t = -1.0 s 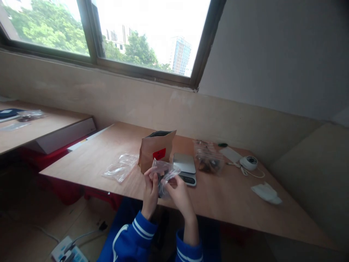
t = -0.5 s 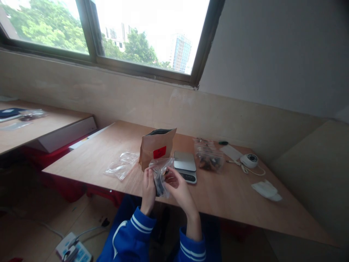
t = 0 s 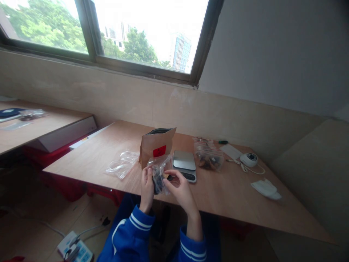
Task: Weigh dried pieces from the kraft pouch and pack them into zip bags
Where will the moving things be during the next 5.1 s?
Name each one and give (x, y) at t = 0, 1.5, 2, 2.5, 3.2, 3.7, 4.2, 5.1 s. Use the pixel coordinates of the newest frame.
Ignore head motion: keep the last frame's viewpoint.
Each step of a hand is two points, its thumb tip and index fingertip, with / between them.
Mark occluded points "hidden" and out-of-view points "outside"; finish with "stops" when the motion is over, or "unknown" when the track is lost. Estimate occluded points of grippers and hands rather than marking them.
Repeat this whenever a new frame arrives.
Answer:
clear zip bag: (159, 175) (151, 171) (155, 170) (159, 169) (163, 168) (159, 165) (154, 166) (158, 163)
dark dried piece: (168, 178) (161, 131) hidden hidden hidden hidden hidden hidden
dark dried piece: hidden hidden hidden hidden (165, 171) (174, 167) (159, 127) hidden
left hand: (150, 168)/(153, 168) (140, 165)/(145, 164) unknown
right hand: (164, 179)/(165, 173) (161, 133)/(160, 127) (171, 145)/(165, 142) (166, 168)/(164, 166) (167, 170)/(167, 166) (177, 167)/(180, 160) (163, 128)/(161, 122) (172, 161)/(170, 159)

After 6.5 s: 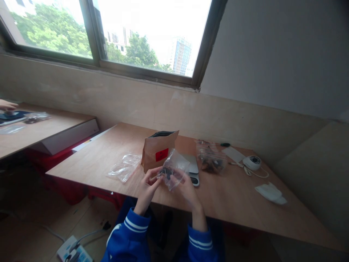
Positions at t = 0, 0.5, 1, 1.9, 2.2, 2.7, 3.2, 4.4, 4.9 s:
clear zip bag: (173, 170) (172, 169) (163, 164) (124, 156) (130, 158) (165, 162) (169, 180) (121, 166) (129, 165)
dark dried piece: (167, 173) (170, 169) (176, 173) (166, 134) hidden hidden hidden hidden hidden
left hand: (163, 177)/(162, 169) (162, 176)/(160, 171) (151, 171)/(149, 168) (118, 170)/(114, 170) (123, 169)/(118, 169) (150, 174)/(148, 166) (156, 170)/(159, 169) (108, 172)/(109, 163) (126, 158)/(124, 152)
right hand: (171, 176)/(169, 169) (173, 173)/(172, 168) (178, 175)/(177, 170) (167, 136)/(161, 128) (169, 137)/(164, 131) (169, 169)/(179, 158) (176, 185)/(177, 172) (198, 174)/(199, 170) (206, 169)/(208, 164)

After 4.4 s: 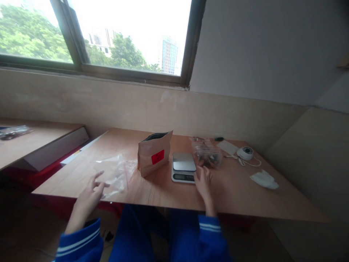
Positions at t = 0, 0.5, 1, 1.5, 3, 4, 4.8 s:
clear zip bag with red seal: (208, 158) (209, 158) (178, 173) (162, 183) (167, 184) (179, 184) (168, 182)
left hand: (102, 182)/(103, 173) (120, 165)/(117, 159) (165, 173)/(169, 176) (165, 179)/(163, 186) (173, 186)/(171, 200) (166, 179)/(174, 177) (162, 175)/(163, 177)
right hand: (195, 172)/(196, 168) (203, 166)/(204, 161) (184, 184)/(182, 179) (178, 193)/(169, 188) (174, 183)/(172, 186) (195, 173)/(191, 173) (173, 181)/(172, 178)

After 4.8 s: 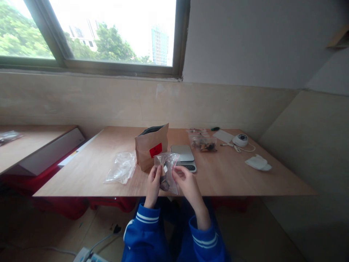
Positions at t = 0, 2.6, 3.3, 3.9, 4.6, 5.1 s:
clear zip bag with red seal: (167, 172) (151, 167) (150, 167) (155, 171) (165, 163) (158, 159)
tan and brown dried piece: hidden hidden hidden hidden (162, 168) (172, 159)
left hand: (161, 167)/(163, 169) (138, 166)/(145, 169) (137, 166)/(144, 170) (142, 166)/(148, 169) (162, 176)/(157, 160) (157, 170)/(151, 157)
right hand: (173, 171)/(171, 168) (155, 126)/(157, 121) (161, 136)/(155, 134) (155, 179)/(150, 174) (162, 168)/(162, 162) (171, 160)/(171, 154)

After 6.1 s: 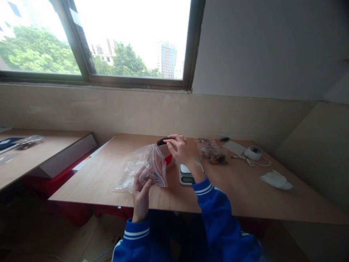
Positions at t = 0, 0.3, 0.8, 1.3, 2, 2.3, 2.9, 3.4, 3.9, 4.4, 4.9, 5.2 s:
clear zip bag with red seal: (151, 167) (157, 165) (168, 172) (175, 172) (129, 166) (131, 167) (173, 166) (166, 194) (171, 179) (118, 184) (133, 174) (133, 174)
zip bag of dried pieces: (215, 155) (215, 155) (215, 155) (215, 155) (215, 155) (215, 155) (215, 155) (215, 155) (215, 155) (215, 155) (217, 158) (224, 160)
tan and brown dried piece: (146, 175) (152, 176) (165, 179) (167, 178) (166, 135) hidden hidden hidden hidden hidden hidden hidden
left hand: (150, 178)/(143, 166) (157, 179)/(149, 166) (160, 183)/(159, 169) (162, 182)/(159, 167) (123, 178)/(122, 172) (126, 178)/(127, 171) (157, 183)/(158, 171) (147, 176)/(154, 177) (165, 199)/(169, 189) (113, 206)/(114, 197) (125, 180)/(110, 173) (140, 178)/(143, 177)
right hand: (169, 143)/(164, 142) (177, 158)/(173, 161) (169, 182)/(164, 174) (169, 182)/(168, 175) (169, 139)/(169, 132) (169, 143)/(164, 144) (178, 159)/(178, 158) (167, 184)/(166, 183) (175, 171)/(175, 170) (206, 158)/(204, 156) (213, 163)/(215, 161) (222, 162)/(223, 163)

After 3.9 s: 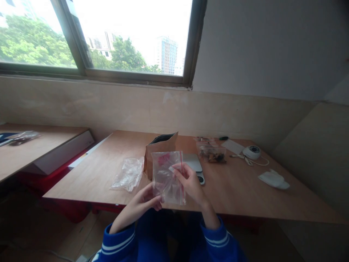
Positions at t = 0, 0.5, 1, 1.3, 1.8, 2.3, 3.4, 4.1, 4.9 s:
clear zip bag with red seal: (168, 178) (115, 183) (130, 172) stops
zip bag of dried pieces: (214, 154) (214, 154) (216, 156) (223, 159) (186, 178) (180, 191) (176, 193) (179, 194) (181, 194)
left hand: (162, 198)/(167, 188) (109, 205)/(110, 195) (122, 178)/(107, 171) (137, 177)/(140, 175) (167, 176)/(173, 184) (176, 183)/(174, 191) (170, 182)/(168, 200) (169, 181)/(170, 196) (172, 183)/(173, 195)
right hand: (174, 170)/(173, 168) (205, 157)/(203, 155) (211, 162)/(213, 160) (221, 160)/(222, 162) (182, 183)/(177, 174) (185, 181)/(178, 183) (172, 185)/(170, 190) (175, 182)/(174, 186) (173, 185)/(174, 190)

